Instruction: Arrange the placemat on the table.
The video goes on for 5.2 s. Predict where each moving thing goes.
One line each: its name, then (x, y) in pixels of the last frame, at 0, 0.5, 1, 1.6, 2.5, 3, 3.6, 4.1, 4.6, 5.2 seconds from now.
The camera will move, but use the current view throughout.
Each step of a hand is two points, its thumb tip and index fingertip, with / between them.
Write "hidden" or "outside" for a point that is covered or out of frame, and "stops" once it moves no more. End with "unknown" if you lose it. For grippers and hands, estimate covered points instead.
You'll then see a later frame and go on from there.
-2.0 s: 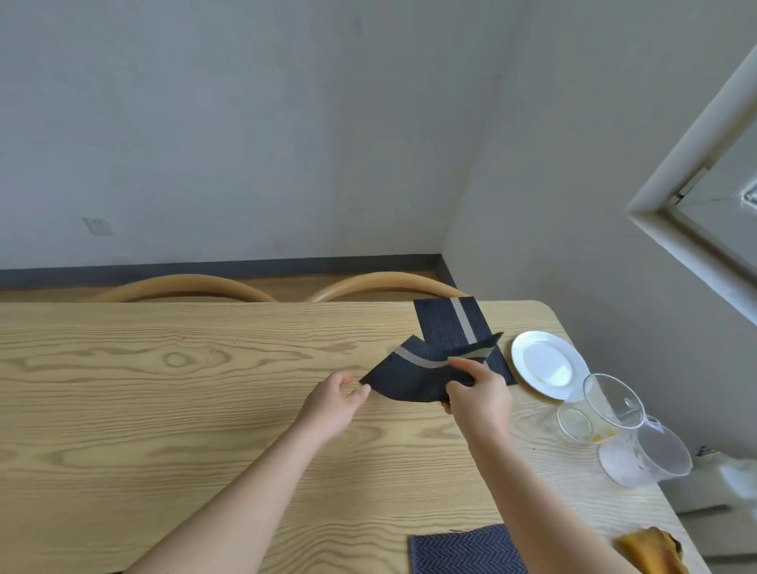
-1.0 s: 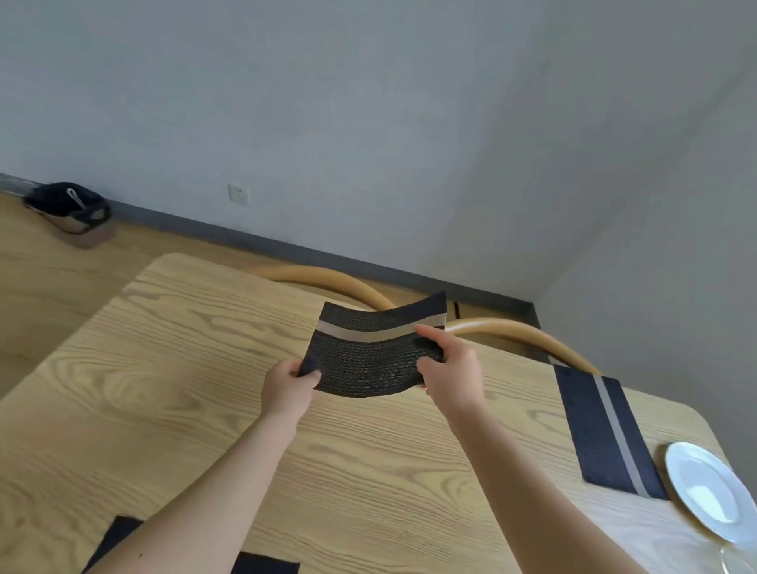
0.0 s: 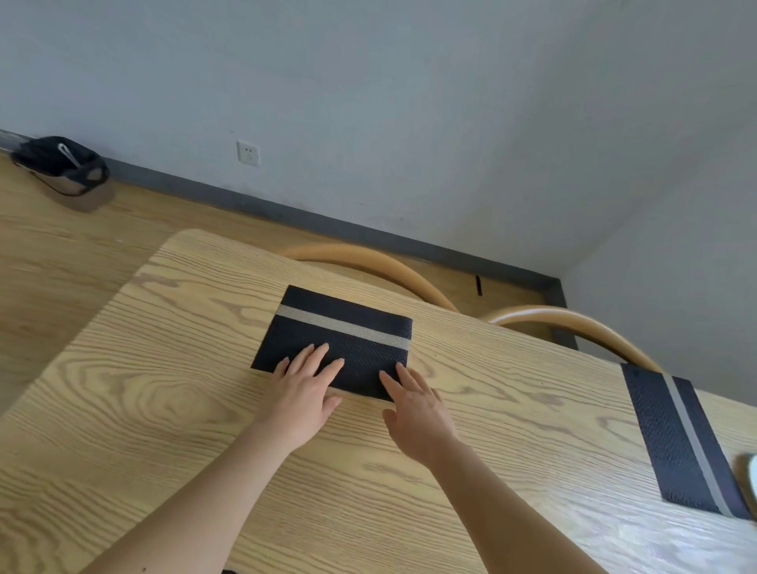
black placemat with grey stripe: (684, 438) (684, 438) (684, 438) (684, 438) (688, 441) (662, 499) (644, 454) stops
left hand: (340, 390)/(343, 348) (381, 393)/(380, 352) (551, 457)/(547, 409) (711, 514)/(697, 466) (670, 481)/(652, 441) (611, 431)/(592, 442) (613, 453)/(582, 408) (642, 488)/(638, 440) outside (680, 543)/(670, 495)
right hand: (387, 405)/(382, 365) (429, 410)/(418, 370) (594, 480)/(575, 441) (729, 528)/(714, 483) (711, 497)/(692, 461) (748, 536)/(741, 524) outside/(715, 456) (750, 533)/(719, 490) outside outside

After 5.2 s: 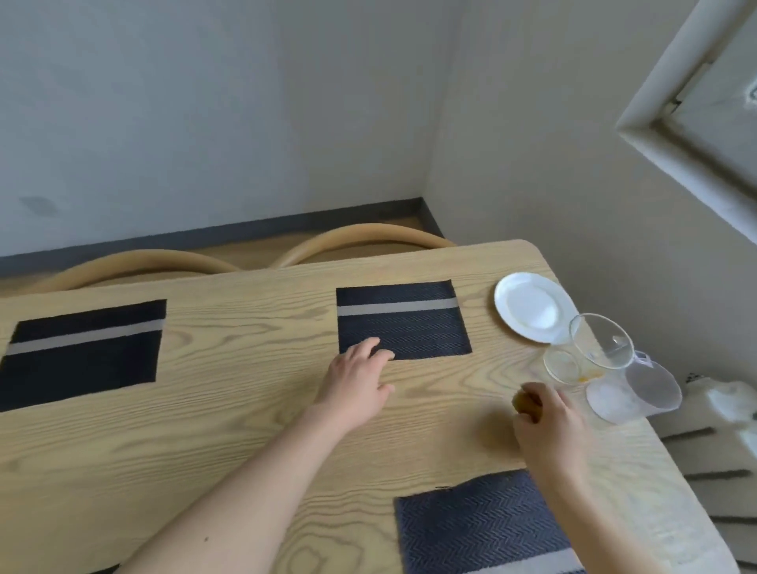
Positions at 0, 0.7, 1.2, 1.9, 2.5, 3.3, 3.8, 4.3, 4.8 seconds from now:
yellow-brown cloth: (529, 405) (178, 361) (151, 345) (403, 257) (443, 316) (637, 479) (661, 487) stops
left hand: (394, 379)/(392, 345) (133, 377)/(126, 342) (116, 373)/(110, 343) (290, 330)/(290, 301) (395, 349)/(399, 316) (514, 430)/(520, 385) (437, 462)/(440, 410) outside/(179, 527) outside
right hand: (528, 419)/(520, 390) (196, 378)/(183, 367) (166, 354)/(153, 343) (404, 261)/(401, 253) (439, 327)/(441, 298) (635, 497)/(647, 464) (496, 479)/(492, 440) outside/(300, 530) outside

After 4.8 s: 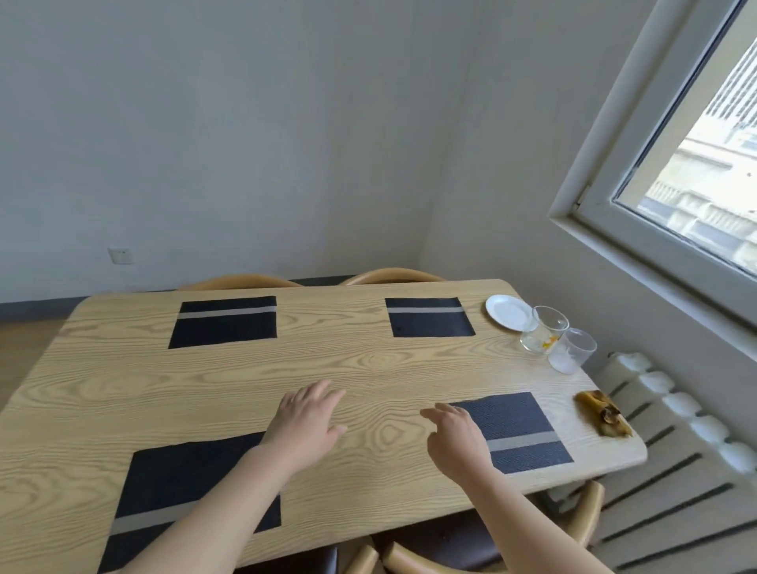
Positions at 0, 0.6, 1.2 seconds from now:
left hand: (350, 420)/(347, 378) (423, 357)/(419, 335) (427, 338)/(417, 317)
right hand: (443, 433)/(422, 403) (454, 354)/(455, 334) (450, 323)/(454, 312)

